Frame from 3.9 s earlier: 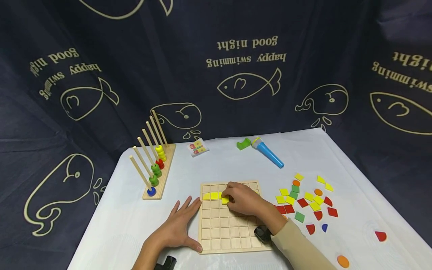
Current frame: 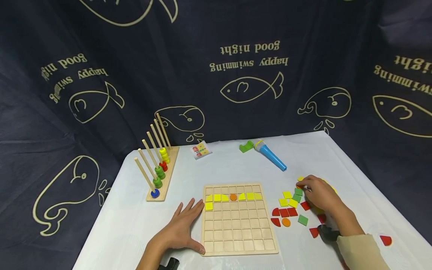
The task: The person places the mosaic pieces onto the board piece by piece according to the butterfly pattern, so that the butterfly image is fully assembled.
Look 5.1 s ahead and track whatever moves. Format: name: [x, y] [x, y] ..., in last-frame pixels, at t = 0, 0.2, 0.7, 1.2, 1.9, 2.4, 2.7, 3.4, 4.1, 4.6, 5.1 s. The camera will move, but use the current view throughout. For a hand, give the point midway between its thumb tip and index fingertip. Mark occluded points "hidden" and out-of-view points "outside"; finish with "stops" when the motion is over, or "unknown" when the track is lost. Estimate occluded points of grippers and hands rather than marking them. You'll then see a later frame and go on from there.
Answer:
orange round tile: [299, 186] [299, 185] [298, 185] [280, 187] [253, 191] [235, 196] [227, 200] [217, 206] stops
right hand: [302, 189] [300, 189] [298, 188] [280, 189] [253, 194] [236, 199] [227, 202] [219, 207] [255, 191] [287, 182] [297, 183]

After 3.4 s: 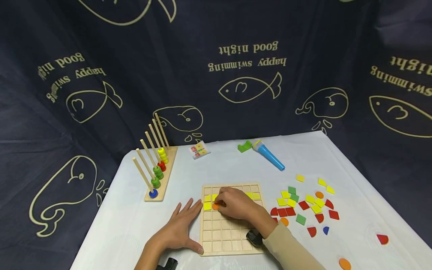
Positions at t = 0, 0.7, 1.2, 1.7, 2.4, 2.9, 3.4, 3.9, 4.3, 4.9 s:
yellow square tile: [300, 178] [300, 178] [299, 179] [297, 179] [290, 181] [272, 185] [250, 194] [230, 202] [224, 206] [224, 206]
right hand: [217, 207] [254, 191] [285, 181] [295, 182] [290, 183] [272, 188] [250, 195] [230, 203] [224, 207] [229, 206]

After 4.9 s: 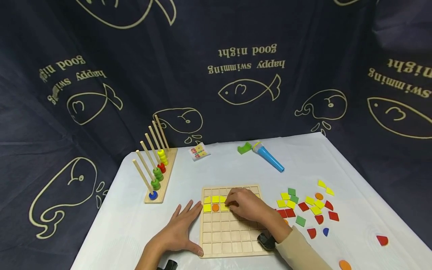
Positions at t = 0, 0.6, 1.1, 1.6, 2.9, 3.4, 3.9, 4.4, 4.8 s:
green square tile: [292, 192] [291, 192] [291, 191] [291, 190] [256, 196] [241, 199] [233, 205] stops
right hand: [229, 207] [276, 190] [293, 194] [293, 194] [257, 199] [242, 201] [234, 206] [235, 207] [248, 202]

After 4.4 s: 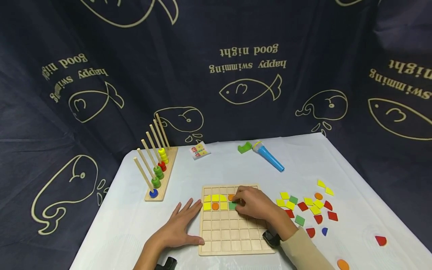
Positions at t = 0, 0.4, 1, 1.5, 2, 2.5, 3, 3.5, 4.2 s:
yellow square tile: [285, 196] [285, 196] [285, 196] [283, 195] [282, 194] [284, 194] [268, 195] [247, 202] [241, 206]
right hand: [235, 206] [247, 202] [280, 197] [283, 197] [282, 196] [283, 197] [268, 198] [248, 204] [242, 207]

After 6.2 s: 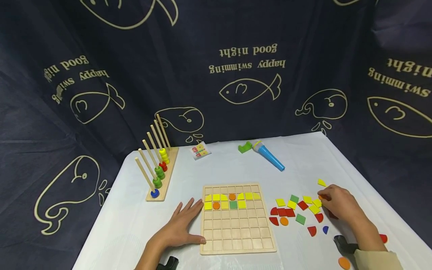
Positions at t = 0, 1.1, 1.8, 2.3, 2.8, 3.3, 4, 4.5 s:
orange round tile: [321, 196] [287, 196] [262, 200] [254, 204] stops
right hand: [322, 200] [285, 198] [260, 201] [253, 206] [253, 208] [276, 202] [309, 191] [313, 176]

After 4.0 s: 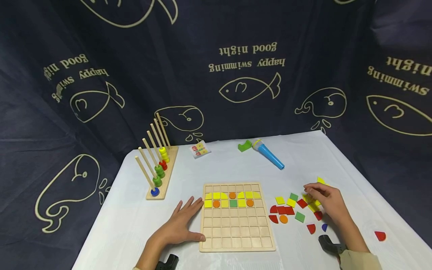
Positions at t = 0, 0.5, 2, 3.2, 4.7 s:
yellow square tile: [307, 198] [307, 198] [306, 195] [265, 199] [259, 202]
right hand: [308, 189] [312, 175] [305, 198] [264, 202] [282, 192]

